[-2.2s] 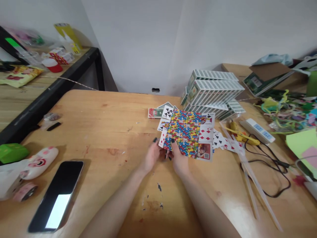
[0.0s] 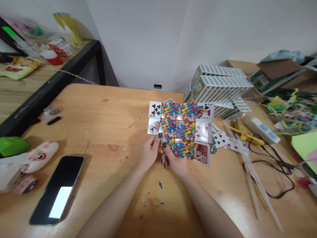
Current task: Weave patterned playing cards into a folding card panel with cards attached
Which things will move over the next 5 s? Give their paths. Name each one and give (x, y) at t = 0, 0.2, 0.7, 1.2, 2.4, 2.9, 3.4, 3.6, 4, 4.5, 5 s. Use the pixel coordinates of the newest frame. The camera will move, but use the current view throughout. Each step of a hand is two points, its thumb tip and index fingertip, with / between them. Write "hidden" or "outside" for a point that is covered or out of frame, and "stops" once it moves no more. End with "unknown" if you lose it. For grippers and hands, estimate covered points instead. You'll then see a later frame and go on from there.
left hand: (160, 137)/(162, 143) (162, 139)/(165, 140) (165, 141)/(166, 145) (168, 145)/(165, 153) (160, 140)/(164, 142) (166, 146)/(170, 137) (161, 140)/(166, 138) (160, 138)/(164, 139) (159, 137)/(162, 141) (160, 139)/(162, 138) (165, 144)/(168, 134)
right hand: (165, 145)/(165, 161) (169, 143)/(168, 160) (172, 142)/(172, 160) (175, 140)/(178, 161) unknown

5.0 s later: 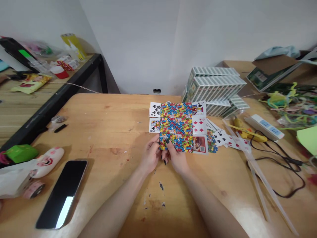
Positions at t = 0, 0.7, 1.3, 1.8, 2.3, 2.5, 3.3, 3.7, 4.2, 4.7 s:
colorful woven playing card panel: (177, 126) (177, 127) (178, 127) (181, 127) (179, 127) (180, 126) (182, 132) (181, 131) (177, 129) (177, 127)
left hand: (163, 145)/(166, 135) (164, 148)/(167, 134) (166, 145)/(170, 134) (165, 142)/(170, 137) (164, 141)/(168, 139) (167, 145)/(172, 135) (169, 152)/(174, 138) (167, 147)/(170, 139) (163, 141)/(165, 141) (166, 149)/(167, 131)
right hand: (167, 142)/(166, 156) (168, 143)/(166, 157) (171, 141)/(169, 153) (173, 142)/(169, 154) (171, 143)/(168, 153) (173, 142)/(169, 152) (175, 147)/(172, 156) (175, 145)/(171, 153) (171, 146)/(168, 155) (169, 142)/(167, 154)

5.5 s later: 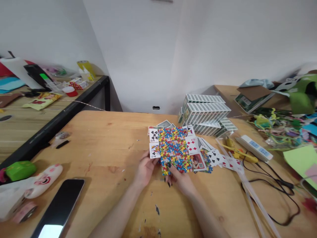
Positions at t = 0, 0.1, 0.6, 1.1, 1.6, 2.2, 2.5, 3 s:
colorful woven playing card panel: (174, 149) (173, 149) (168, 153) (166, 155) (170, 156) (170, 156) (169, 157) (164, 152)
left hand: (154, 157)/(154, 146) (153, 154)/(154, 146) (159, 158)/(161, 155) (158, 163)/(162, 156) (156, 160)/(158, 160) (158, 160)/(157, 161) (158, 158)/(156, 163) (156, 158)/(154, 169)
right hand: (169, 166)/(168, 175) (169, 167)/(166, 176) (166, 175)/(167, 189) (165, 178)/(167, 193) (166, 175)/(171, 193) (165, 175)/(172, 195) (166, 176)/(171, 192) (168, 174)/(168, 168)

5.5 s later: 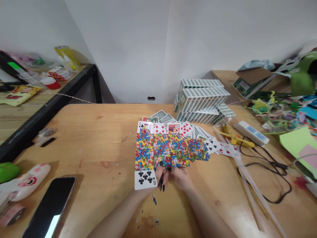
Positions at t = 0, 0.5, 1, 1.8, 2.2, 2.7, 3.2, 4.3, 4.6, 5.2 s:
colorful woven playing card panel: (161, 150) (164, 154) (154, 143) (165, 163) (165, 165) (166, 166) (166, 167) (171, 164) (172, 164) (168, 166)
right hand: (168, 168)/(164, 182) (182, 160)/(177, 153) (173, 167)/(170, 153) (188, 149)/(179, 146) (187, 147)/(175, 146) (183, 149)/(174, 147) (181, 148)/(175, 147) (188, 146)/(182, 144) (188, 146)/(182, 144) (183, 146)/(177, 146)

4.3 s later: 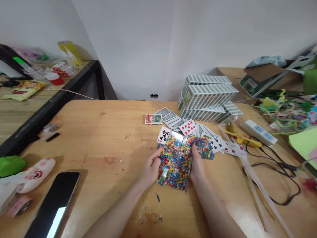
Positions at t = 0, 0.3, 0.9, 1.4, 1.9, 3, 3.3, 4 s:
colorful woven playing card panel: (175, 161) (175, 161) (172, 163) (168, 169) (165, 170) (168, 166) (159, 156) (165, 151)
left hand: (160, 159)/(165, 150) (161, 159)/(166, 147) (154, 156)/(161, 147) (159, 148)/(162, 147) (155, 148)/(157, 155) (157, 149)/(156, 154) (148, 143)/(149, 144) (154, 149)/(155, 147)
right hand: (192, 144)/(185, 142) (192, 144)/(185, 142) (188, 144)/(181, 144) (181, 149)/(182, 148) (180, 149)/(176, 154) (184, 147)/(179, 153) (173, 151)/(171, 153) (176, 150)/(176, 151)

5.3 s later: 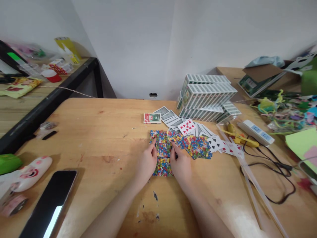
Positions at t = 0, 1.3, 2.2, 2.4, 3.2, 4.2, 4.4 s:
colorful woven playing card panel: (163, 153) (155, 155) (157, 149) (151, 151) (152, 144) (150, 147) (150, 147)
left hand: (155, 148)/(154, 141) (147, 151)/(144, 134) (143, 142)/(143, 132) (137, 137)/(137, 135) (141, 145)/(141, 137) (139, 147)/(140, 141) (139, 147)/(139, 140)
right hand: (173, 150)/(171, 144) (171, 154)/(172, 141) (180, 153)/(176, 145) (173, 158)/(169, 147) (177, 147)/(182, 136) (176, 147)/(182, 139) (175, 148)/(180, 141)

